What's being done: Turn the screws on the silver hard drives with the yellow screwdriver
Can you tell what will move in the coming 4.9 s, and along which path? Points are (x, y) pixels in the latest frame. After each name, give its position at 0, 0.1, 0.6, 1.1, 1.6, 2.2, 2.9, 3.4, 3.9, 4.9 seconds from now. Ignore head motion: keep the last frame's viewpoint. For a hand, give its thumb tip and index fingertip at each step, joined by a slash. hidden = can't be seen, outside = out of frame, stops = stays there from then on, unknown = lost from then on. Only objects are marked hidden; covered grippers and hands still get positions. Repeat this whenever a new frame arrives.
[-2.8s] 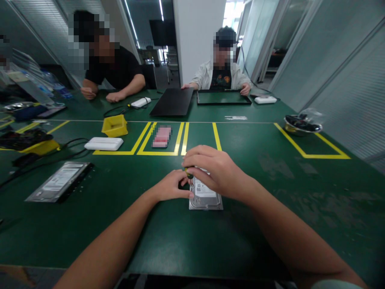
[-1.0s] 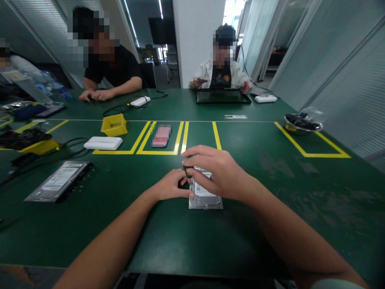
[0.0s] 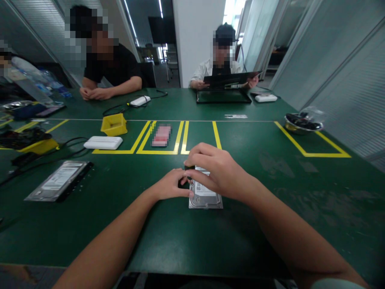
right hand: (188, 171)/(189, 172) (188, 171)/(189, 171) (190, 170)/(185, 171) (192, 168)/(185, 169) (192, 168)/(185, 168) (190, 169)/(187, 171) (190, 168)/(186, 169) (189, 169)/(185, 168) (190, 167)/(184, 168) (192, 168)/(180, 167)

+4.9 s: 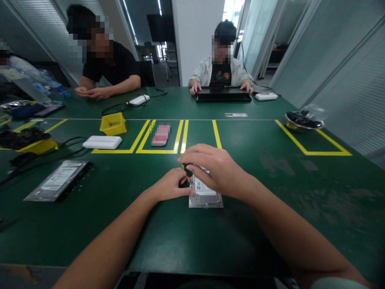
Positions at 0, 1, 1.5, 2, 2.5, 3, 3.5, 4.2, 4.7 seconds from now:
yellow and black screwdriver: (188, 171) (188, 172) (190, 171) (191, 174) (189, 170) (189, 172) (188, 171) (200, 160) (254, 157)
left hand: (197, 191)/(185, 185) (196, 191)/(189, 183) (193, 185)/(189, 183) (188, 184)/(185, 185) (186, 185)/(186, 184) unknown
right hand: (191, 168)/(180, 166) (193, 169)/(184, 170) (190, 170)/(184, 169) (191, 167)/(186, 167) (195, 165)/(183, 166) (193, 167)/(181, 165) (191, 169)/(179, 165) (207, 161)/(196, 152) (271, 164)/(274, 151)

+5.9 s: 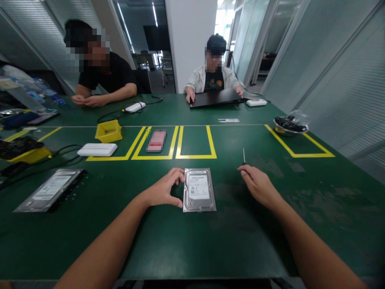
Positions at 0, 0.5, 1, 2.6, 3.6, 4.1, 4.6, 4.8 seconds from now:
yellow and black screwdriver: (245, 165) (242, 167) (247, 168) (251, 172) stops
left hand: (184, 207)/(183, 184) (183, 217)/(183, 186) (186, 217)/(185, 186) (184, 214)/(184, 185) (185, 214)/(184, 184) (185, 214)/(184, 184) (185, 213)/(185, 184) (182, 205)/(184, 184)
right hand: (242, 171)/(238, 171) (242, 173)/(243, 170) (246, 172)/(250, 171) (318, 181)/(319, 178) (320, 181)/(320, 184) (312, 170)/(313, 176) (234, 170)/(232, 174) (218, 180)/(216, 183)

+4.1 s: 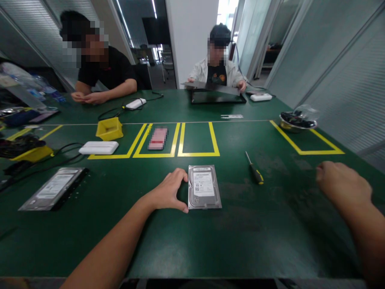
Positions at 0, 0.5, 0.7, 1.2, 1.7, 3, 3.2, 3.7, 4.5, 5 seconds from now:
left hand: (189, 213)/(188, 183) (189, 213)/(188, 183) (186, 204)/(187, 183) (188, 175)/(187, 176) (213, 173)/(212, 177) (216, 191)/(222, 187) (214, 189)/(220, 185) (208, 181)/(210, 180) stops
right hand: (322, 168)/(323, 175) (241, 170)/(239, 173) (223, 179)/(221, 183) (220, 184)/(217, 187) (223, 182)/(219, 185) (219, 185)/(217, 187) (220, 184)/(215, 185) (223, 185)/(212, 178) (225, 182)/(217, 180) (228, 181)/(220, 180)

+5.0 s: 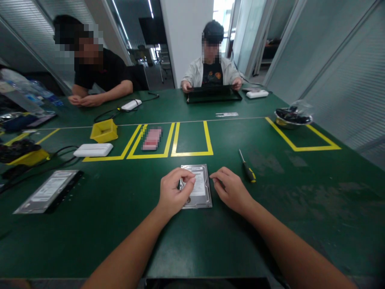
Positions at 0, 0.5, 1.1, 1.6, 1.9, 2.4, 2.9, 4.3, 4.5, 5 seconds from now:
left hand: (192, 180)/(194, 179) (193, 181)/(196, 181) (202, 178)/(203, 180) (206, 182)/(208, 185) (208, 182)/(208, 185) (209, 182)/(208, 185) (209, 182)/(209, 186) (209, 203)/(209, 187) stops
right hand: (216, 180)/(209, 179) (217, 181)/(212, 181) (217, 180)/(214, 181) (217, 179)/(215, 180) (218, 178)/(216, 180) (218, 178)/(216, 180) (218, 178)/(216, 181) (239, 168)/(244, 162) (239, 170)/(243, 165) (243, 175)/(244, 169)

